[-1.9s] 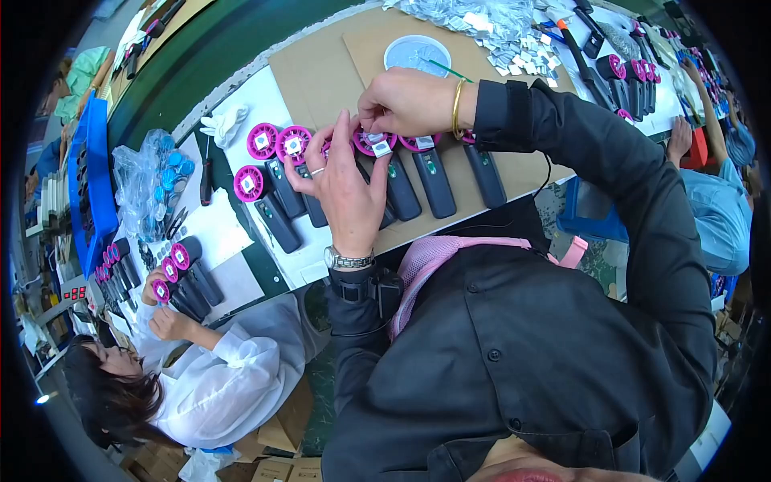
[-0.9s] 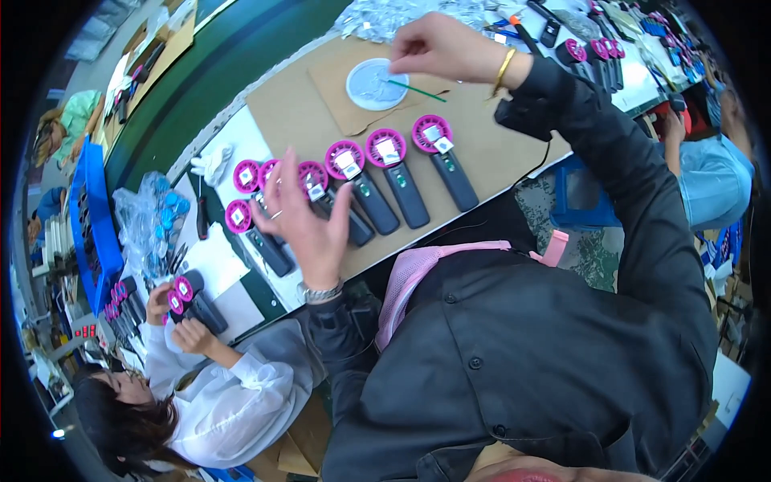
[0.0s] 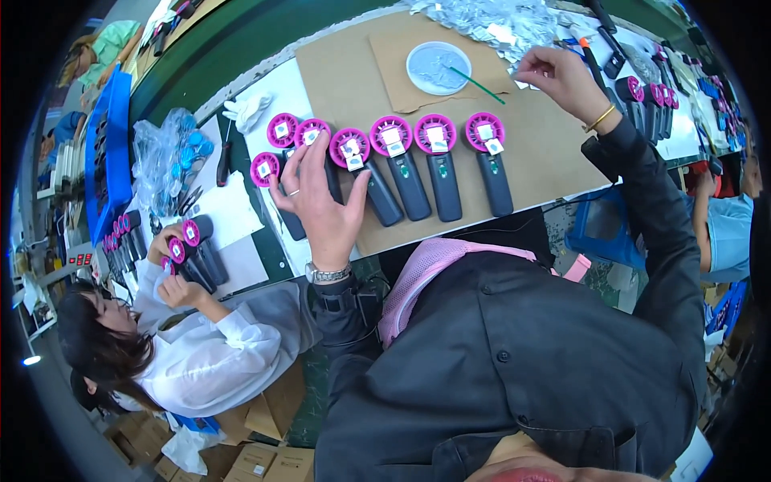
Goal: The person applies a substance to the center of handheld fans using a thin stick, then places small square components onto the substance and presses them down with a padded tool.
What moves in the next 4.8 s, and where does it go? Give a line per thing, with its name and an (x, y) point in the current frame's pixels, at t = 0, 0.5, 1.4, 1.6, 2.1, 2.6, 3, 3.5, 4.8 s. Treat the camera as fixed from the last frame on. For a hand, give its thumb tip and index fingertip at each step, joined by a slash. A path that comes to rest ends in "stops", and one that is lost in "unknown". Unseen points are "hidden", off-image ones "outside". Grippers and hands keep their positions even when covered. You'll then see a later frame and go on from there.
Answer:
cloth-padded hammer with orange and black handle: (587, 49) (587, 49) (587, 49) (587, 49) (587, 49) (587, 49) (587, 49) (587, 49) (603, 38)
small silver square plate: (516, 76) (347, 146) (347, 149) (347, 148) (354, 147) stops
left hand: (364, 174)/(327, 134) (368, 172)/(318, 125) (363, 167)/(310, 117) (363, 169)/(310, 116) (361, 166)/(331, 123) (362, 165)/(334, 127) (359, 165)/(337, 132) (355, 164)/(337, 129) (496, 185)/(486, 183)
right hand: (518, 81)/(521, 72) (353, 136)/(352, 129) (358, 136)/(355, 136) (357, 136)/(354, 134) (356, 150)/(362, 125) (361, 147)/(361, 120) (352, 147)/(350, 121) (362, 97)/(376, 82) (603, 59)/(606, 56)

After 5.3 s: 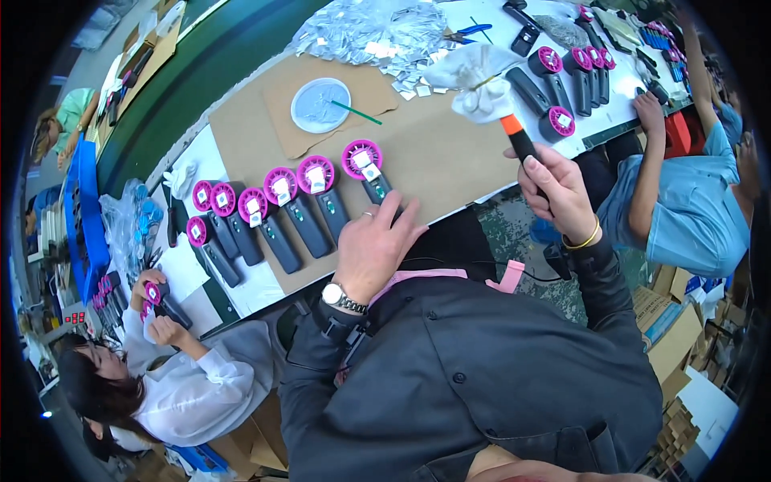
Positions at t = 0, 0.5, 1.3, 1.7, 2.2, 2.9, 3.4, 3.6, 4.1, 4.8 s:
cloth-padded hammer with orange and black handle: (511, 124) (474, 167) (445, 154) (464, 140) (445, 155) (445, 155) (383, 156) (382, 150) (362, 135) (327, 160)
left hand: (419, 227)/(408, 214) (409, 239)/(398, 223) (395, 206)/(369, 190) (394, 205)/(369, 188) (391, 206)/(368, 186) (388, 206)/(366, 189) (352, 206)/(328, 204) (352, 207)/(329, 204) (329, 211)/(305, 211) (325, 220)/(302, 213)
right hand: (532, 157)/(510, 147) (506, 189)/(493, 147) (495, 171)/(462, 147) (503, 163)/(473, 132) (496, 169)/(459, 149) (497, 167)/(459, 149) (441, 164)/(397, 148) (440, 158)/(390, 146) (422, 147)/(373, 123) (389, 153)/(338, 144)

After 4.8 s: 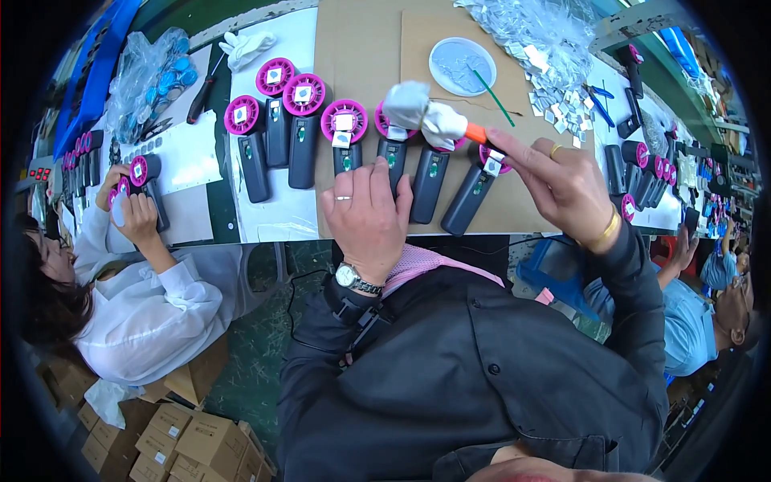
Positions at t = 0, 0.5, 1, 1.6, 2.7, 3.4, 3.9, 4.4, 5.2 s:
cloth-padded hammer with orange and black handle: (476, 134) (501, 126) (588, 124) (432, 169) (399, 176) (414, 169) (425, 169) (416, 177) (443, 154)
black and pink handheld fan: (393, 152) (392, 152) (393, 152) (379, 174) stops
black and pink handheld fan: (346, 153) (346, 153) (346, 153) (339, 189) stops
left hand: (401, 182)/(383, 162) (399, 180)/(381, 160) (393, 179)/(371, 158) (352, 199)/(324, 178) (351, 198)/(325, 172) (353, 197)/(329, 174) stops
right hand: (525, 164)/(500, 128) (542, 164)/(520, 125) (589, 170)/(593, 132) (486, 194)/(458, 161) (478, 185)/(437, 159) (487, 186)/(451, 151) (490, 190)/(459, 153) (485, 197)/(448, 165) (500, 186)/(475, 147)

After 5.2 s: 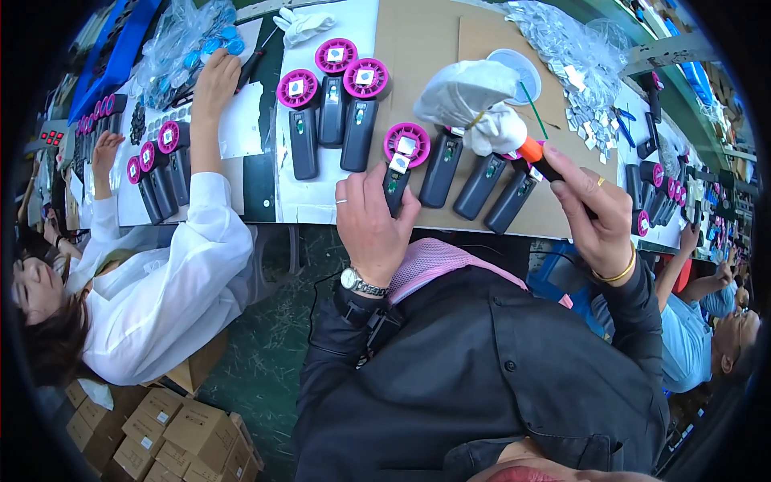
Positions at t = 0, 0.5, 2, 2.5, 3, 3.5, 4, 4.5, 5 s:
cloth-padded hammer with orange and black handle: (529, 149) (622, 156) (663, 136) stops
black and pink handheld fan: (488, 170) (488, 170) (489, 167) (488, 164) (507, 126) stops
black and pink handheld fan: (447, 152) (447, 152) (486, 144) (498, 109) stops
small white square chip: hidden (534, 171) (534, 171) (534, 171) (535, 165) (536, 154) stops
left hand: (401, 190)/(383, 163) (396, 192)/(376, 169) (455, 195)/(455, 188) (484, 213)/(486, 197) (506, 181)/(533, 129) (512, 171)/(548, 114) (514, 169)/(547, 116) (512, 165)/(539, 138) (518, 157)/(521, 150)
right hand: (551, 188)/(540, 150) (615, 195)/(624, 161) (623, 135)/(634, 122) (540, 173)/(538, 144) (525, 179)/(543, 163) (533, 164)/(539, 148) (530, 162)/(537, 151) (530, 169)/(542, 167) (536, 168)/(541, 160)

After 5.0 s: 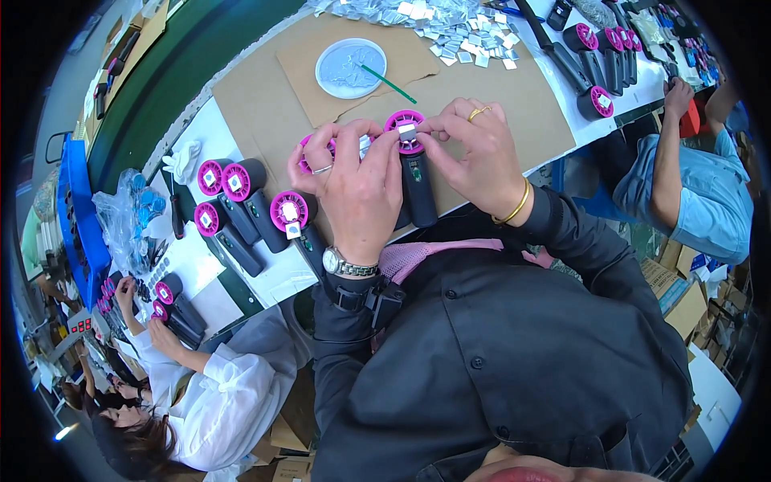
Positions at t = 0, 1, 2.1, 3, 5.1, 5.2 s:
thin green stick: (388, 83) (388, 83) (388, 83) (399, 59) (434, 89) (427, 84)
left hand: (395, 146)/(393, 138) (393, 152)/(402, 128) (394, 141)/(384, 120) (397, 144)/(383, 125) (396, 158)/(388, 147) (396, 159)/(388, 147)
right hand: (424, 139)/(422, 129) (423, 143)/(418, 128) (401, 88)/(406, 74) (406, 61)/(409, 57) (466, 109)/(459, 94) (458, 101)/(449, 87)

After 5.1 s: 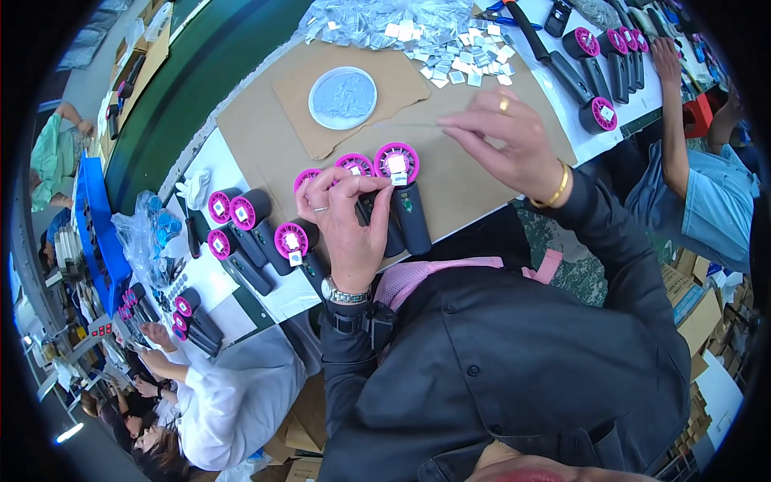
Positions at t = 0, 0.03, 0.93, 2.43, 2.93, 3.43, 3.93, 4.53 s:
thin green stick: (416, 124) (408, 119) (376, 83) (434, 182) (407, 120) (384, 108) stops
small white square chip: (399, 178) (399, 178) (401, 177) (400, 178) (398, 178) (396, 163) stops
left hand: (389, 188)/(379, 181) (389, 189)/(379, 181) (391, 189)/(379, 180) (390, 189)/(377, 183) (390, 188)/(377, 184) (386, 174)/(371, 165) (384, 170)/(367, 149) (398, 184)/(382, 139)
right hand: (454, 137)/(444, 125) (445, 129)/(434, 117) (401, 85)/(399, 78) (475, 190)/(461, 183) (450, 134)/(434, 118) (412, 144)/(408, 132) (415, 170)/(408, 158) (410, 167)/(406, 153)

